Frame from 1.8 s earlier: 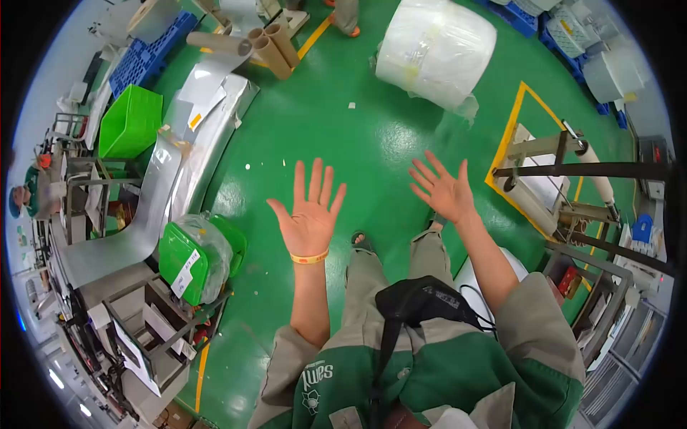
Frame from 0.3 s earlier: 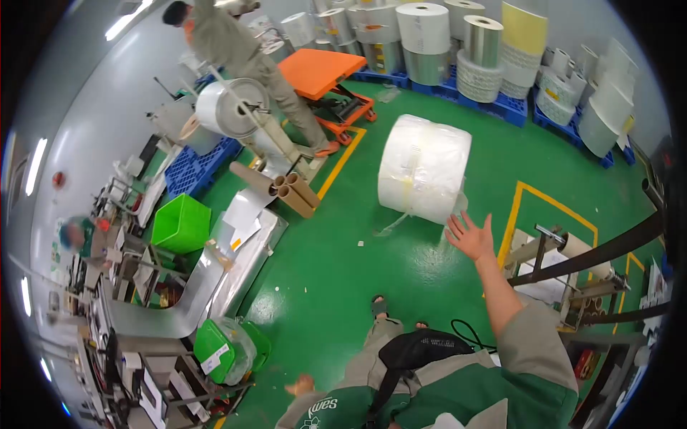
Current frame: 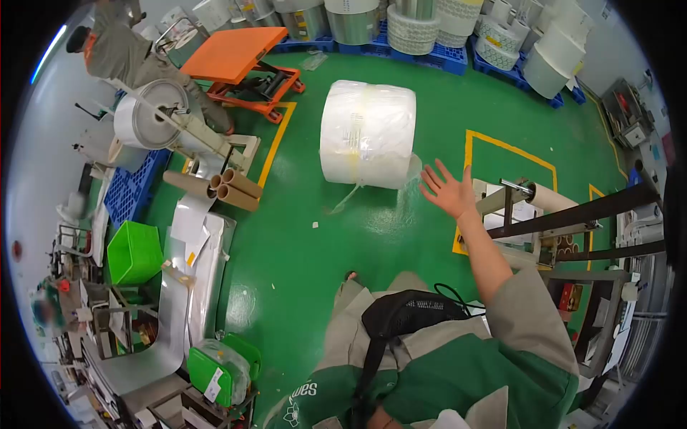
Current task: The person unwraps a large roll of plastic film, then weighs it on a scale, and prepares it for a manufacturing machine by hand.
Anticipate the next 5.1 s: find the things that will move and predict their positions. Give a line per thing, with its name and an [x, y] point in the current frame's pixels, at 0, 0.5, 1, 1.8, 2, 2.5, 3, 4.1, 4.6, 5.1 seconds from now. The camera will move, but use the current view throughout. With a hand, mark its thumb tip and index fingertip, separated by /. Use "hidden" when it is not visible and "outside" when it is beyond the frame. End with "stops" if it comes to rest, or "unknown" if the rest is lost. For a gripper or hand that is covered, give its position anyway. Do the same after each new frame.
large white film roll: [368, 134] [368, 134] [368, 134] [365, 140] [366, 147] [367, 149] [361, 145] [442, 124] [466, 124] [480, 132]
clear plastic wrapping: [368, 137] [368, 137] [368, 137] [365, 147] [366, 153] [367, 155] [362, 152] [443, 127] [466, 128] [480, 136]
left hand: [280, 376]/[290, 374] [333, 119]/[339, 120] [371, 271]/[367, 275] [424, 140]/[426, 137] [420, 135]/[416, 131] [404, 129]/[396, 128] [404, 135]/[396, 134] unknown
right hand: [471, 164]/[438, 160] [504, 131]/[487, 131] [444, 93]/[442, 101] [351, 90]/[335, 84] [340, 96]/[324, 88] [337, 94]/[327, 92] [342, 91]/[332, 87] [446, 64]/[442, 67] [471, 67]/[467, 69] [489, 85]/[482, 84]

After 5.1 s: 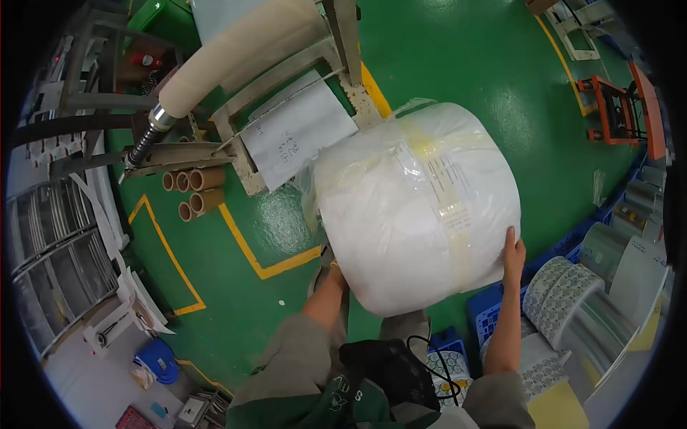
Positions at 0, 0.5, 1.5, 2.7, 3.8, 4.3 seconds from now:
large white film roll: [416, 208] [402, 187] [417, 186] [420, 182] stops
clear plastic wrapping: [413, 199] [402, 179] [418, 179] [426, 177] stops
metal shaft with spring: [199, 84] [199, 84] [199, 84] [187, 70] hidden hidden
cardboard core tube: [236, 54] [236, 54] [236, 54] [173, 129] [212, 141] [353, 66]
right hand: [511, 230]/[510, 232] [509, 183]/[507, 189] [310, 126]/[355, 119] [249, 3]/[247, 11] [271, 43]/[250, 52] [348, 16]/[297, 2]

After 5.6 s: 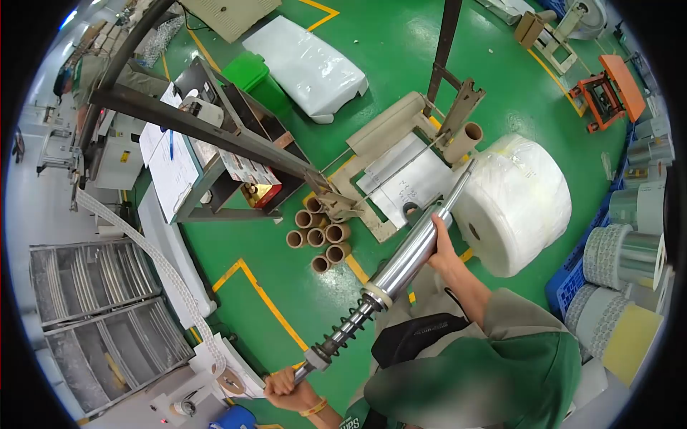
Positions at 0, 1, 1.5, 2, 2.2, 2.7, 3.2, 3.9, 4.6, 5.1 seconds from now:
metal shaft with spring: [392, 277] [397, 152] [404, 134] [404, 134] [404, 134] [404, 134] [404, 134] [404, 134] hidden hidden
left hand: [265, 381]/[279, 391] [293, 223]/[299, 219] [394, 271]/[395, 272] [577, 246]/[585, 251] [588, 232]/[595, 237] [561, 191]/[552, 199] [571, 176]/[555, 188] [550, 110]/[542, 119] [483, 25]/[478, 30] outside
right hand: [434, 214]/[421, 218] [488, 230]/[491, 231] [495, 351]/[492, 353] [581, 350]/[569, 343] [612, 319]/[601, 310] [629, 268]/[617, 272] [630, 123]/[630, 127] [576, 54]/[575, 57] outside outside

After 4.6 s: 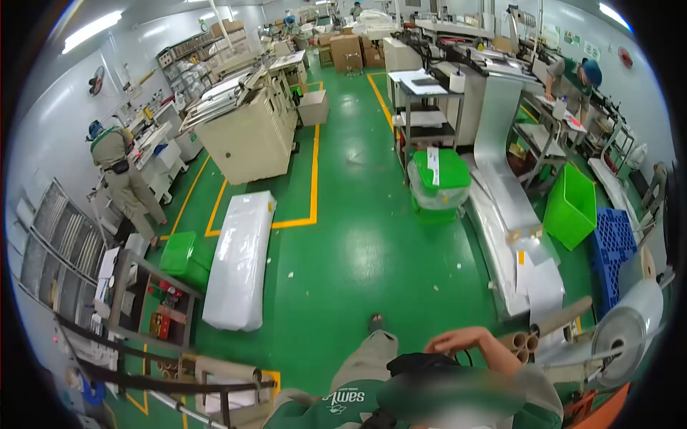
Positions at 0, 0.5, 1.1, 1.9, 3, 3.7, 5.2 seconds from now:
metal scissors: hidden hidden hidden [295, 42] [292, 52] [308, 78] [243, 421]
left hand: [319, 391]/[315, 388] [346, 194]/[343, 193] [316, 216]/[314, 220] [316, 126]/[314, 131] [341, 119]/[343, 124] [307, 91]/[300, 101] [452, 367]/[459, 370]
right hand: [436, 348]/[426, 350] [468, 247]/[462, 254] [386, 95]/[385, 97] [341, 70]/[341, 72] [280, 56]/[276, 56] [294, 88]/[294, 92] [254, 419]/[258, 411]

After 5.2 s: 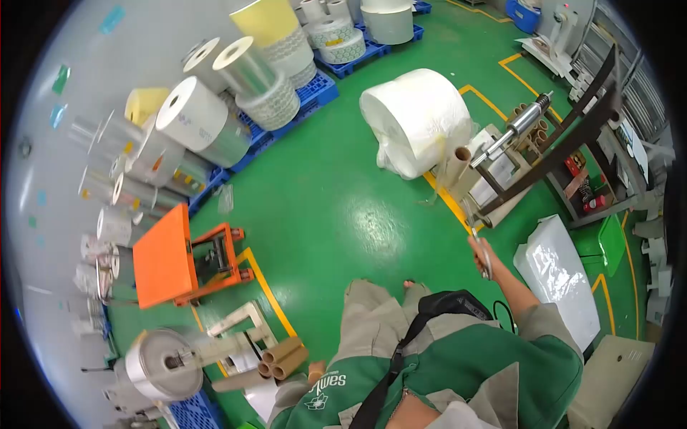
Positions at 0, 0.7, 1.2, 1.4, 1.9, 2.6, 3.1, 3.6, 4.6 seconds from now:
clear plastic wrapping: [413, 127] [413, 127] [398, 134] [398, 137] [389, 140] [367, 136] [378, 137] [375, 134] [367, 183]
metal scissors: [482, 254] [397, 150] [391, 149] [378, 143] [362, 137] [373, 131] [366, 132] [353, 123] [349, 143]
left hand: [331, 363]/[323, 359] [375, 123]/[368, 114] [389, 149]/[387, 146] [386, 148]/[382, 149] [378, 158]/[377, 158] [384, 137]/[377, 125] [362, 137]/[362, 136] [368, 143]/[367, 143] [341, 189]/[343, 188]
right hand: [470, 241]/[472, 247] [390, 182]/[406, 180] [393, 172]/[406, 166] [386, 159]/[397, 156] [369, 150]/[384, 149] [375, 138]/[389, 137] [373, 147]/[387, 138] [354, 128]/[370, 131] [349, 154]/[359, 156]

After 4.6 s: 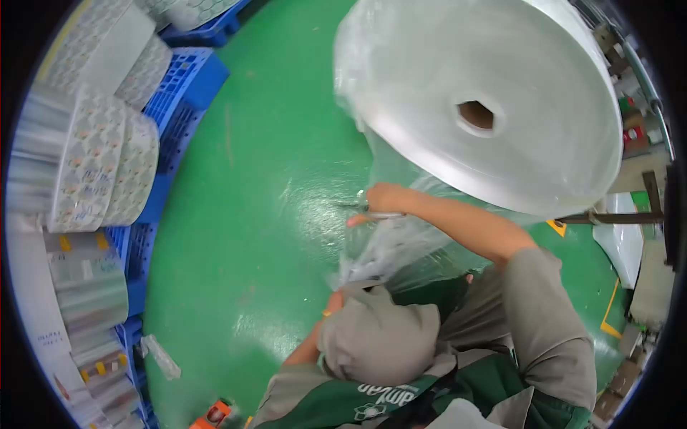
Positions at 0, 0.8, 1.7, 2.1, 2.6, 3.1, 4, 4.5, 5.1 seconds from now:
clear plastic wrapping: [392, 241] [439, 195] [363, 200] [465, 180] [553, 72] outside [519, 6] outside outside
metal scissors: [367, 208] [536, 219] [567, 279] [606, 269] [622, 279] hidden hidden hidden hidden
left hand: [350, 288]/[352, 281] [491, 251]/[487, 241] [317, 252]/[312, 242] [462, 91]/[450, 83] outside/[555, 7] unknown
right hand: [353, 223]/[373, 205] [550, 234]/[545, 216] [574, 275]/[573, 270] [598, 275]/[608, 273] [614, 294]/[624, 282] unknown

